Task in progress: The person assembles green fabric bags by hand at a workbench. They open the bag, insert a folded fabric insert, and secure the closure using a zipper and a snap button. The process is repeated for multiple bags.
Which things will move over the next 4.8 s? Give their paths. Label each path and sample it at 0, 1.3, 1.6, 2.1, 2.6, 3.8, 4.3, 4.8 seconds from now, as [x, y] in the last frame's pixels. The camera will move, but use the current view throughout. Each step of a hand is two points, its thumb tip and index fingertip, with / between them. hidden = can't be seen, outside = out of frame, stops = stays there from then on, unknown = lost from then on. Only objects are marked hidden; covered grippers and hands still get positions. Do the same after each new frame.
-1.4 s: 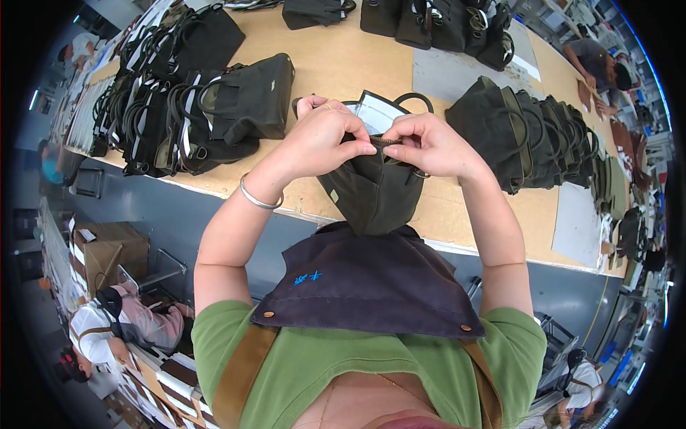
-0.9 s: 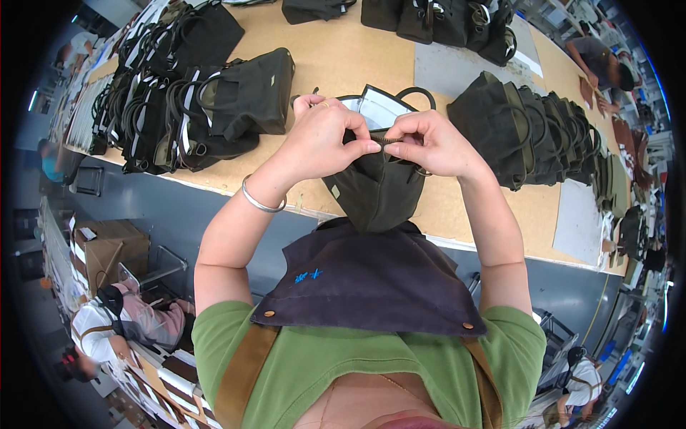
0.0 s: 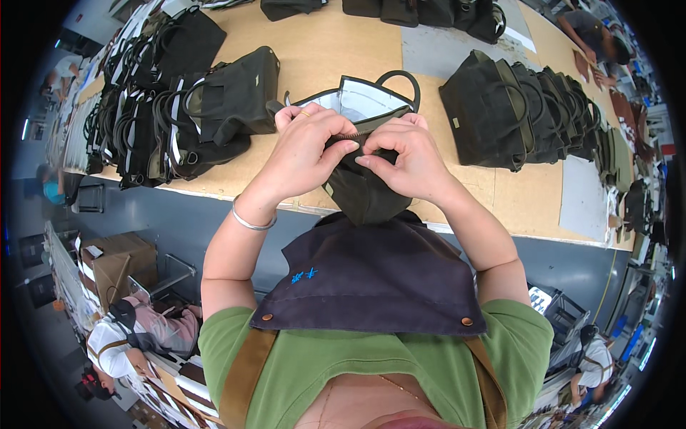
dark green fabric handbag with olive lining: [362, 156] [360, 161] [363, 156] [361, 123] [366, 136] [386, 147] [390, 141] [377, 148]
left hand: [348, 148]/[345, 140] [356, 164]/[358, 159] [356, 173]/[358, 168] [314, 160]/[307, 144] [335, 131]/[332, 97] [365, 191]/[372, 187] [374, 195]/[378, 192] [383, 162]/[384, 154]
right hand: [366, 162]/[372, 154] [389, 165]/[382, 162] [376, 168]/[374, 166] [424, 140]/[435, 127] [385, 128]/[371, 128] [398, 158]/[399, 154] [369, 168]/[368, 157] [401, 125]/[403, 122]

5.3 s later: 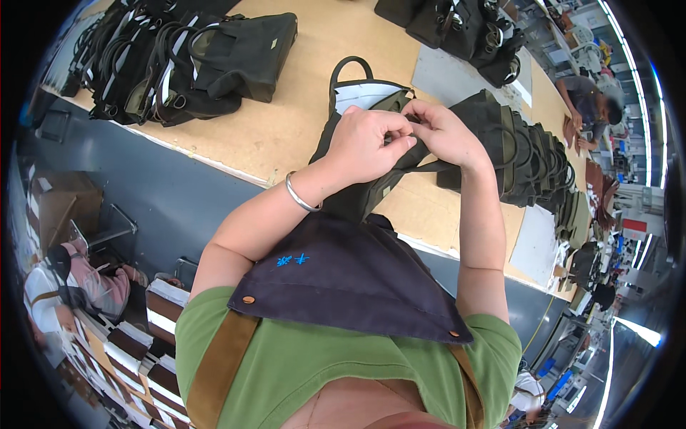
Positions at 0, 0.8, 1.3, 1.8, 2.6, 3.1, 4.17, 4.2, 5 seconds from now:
left hand: [415, 146]/[403, 142] [390, 164]/[379, 156] [391, 159]/[384, 153] [390, 161]/[381, 156] [388, 161]/[377, 158] [389, 161]/[380, 156] [390, 151]/[388, 140] [390, 151]/[388, 139] [392, 146]/[382, 146]
right hand: [404, 126]/[404, 123] [411, 144]/[406, 137] [419, 147]/[402, 146] [417, 149]/[399, 148] [415, 151]/[397, 152] [404, 160]/[399, 155] [403, 131]/[398, 129] stops

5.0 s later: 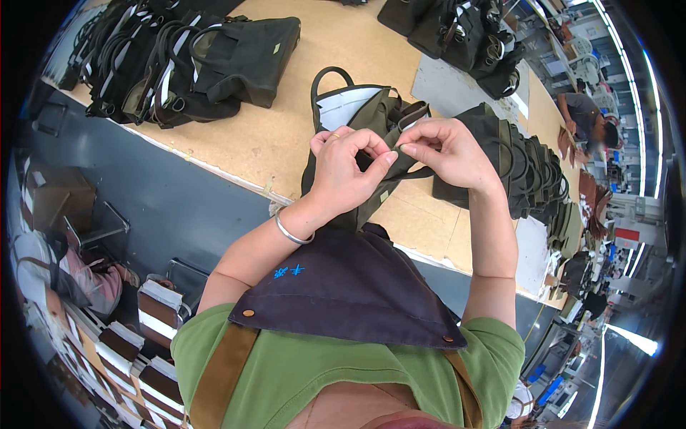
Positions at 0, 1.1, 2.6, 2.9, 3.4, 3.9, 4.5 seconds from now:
dark green fabric handbag with olive lining: [360, 152] [357, 152] [371, 128] [372, 128] [377, 170] stops
left hand: [392, 159]/[382, 159] [386, 173]/[376, 165] [357, 149]/[360, 140] [335, 177]/[344, 172] [371, 159]/[373, 152] [369, 164]/[367, 146] [368, 163]/[366, 144]
right hand: [404, 148]/[401, 148] [392, 158]/[397, 152] [380, 160]/[382, 149] [373, 163]/[367, 161] [393, 161]/[392, 161] [389, 158]/[388, 156] [394, 165]/[387, 160]

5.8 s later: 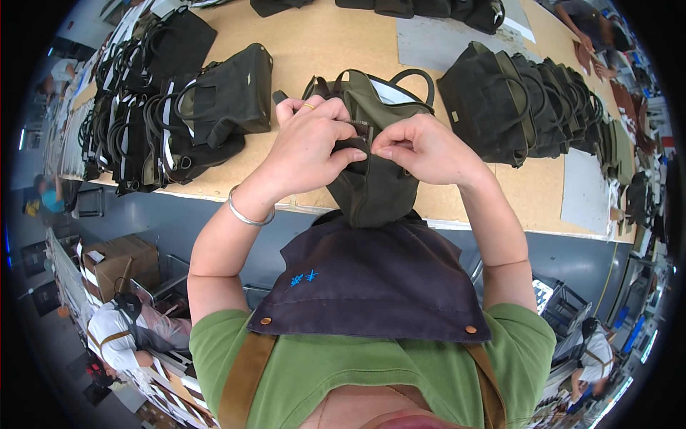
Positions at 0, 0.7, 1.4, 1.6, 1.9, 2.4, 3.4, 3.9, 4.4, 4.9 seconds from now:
dark green fabric handbag with olive lining: [371, 152] [370, 150] [368, 153] [369, 153] [370, 155] [371, 156] [358, 151] [354, 157] stops
left hand: [356, 159]/[348, 143] [356, 146]/[348, 137] [365, 137]/[353, 135] [364, 140]/[352, 137] [365, 138]/[353, 137] [353, 142]/[354, 139] [326, 145]/[330, 136] [349, 163]/[349, 155] [355, 162]/[357, 157] [361, 163]/[358, 158]
right hand: [383, 150]/[379, 151] [380, 156]/[385, 158] [383, 144]/[382, 142] [382, 147]/[381, 143] [382, 148]/[380, 145] [368, 163]/[377, 154] [386, 174]/[384, 149] [387, 159]/[379, 150] [382, 157]/[377, 153] [380, 156]/[385, 154]

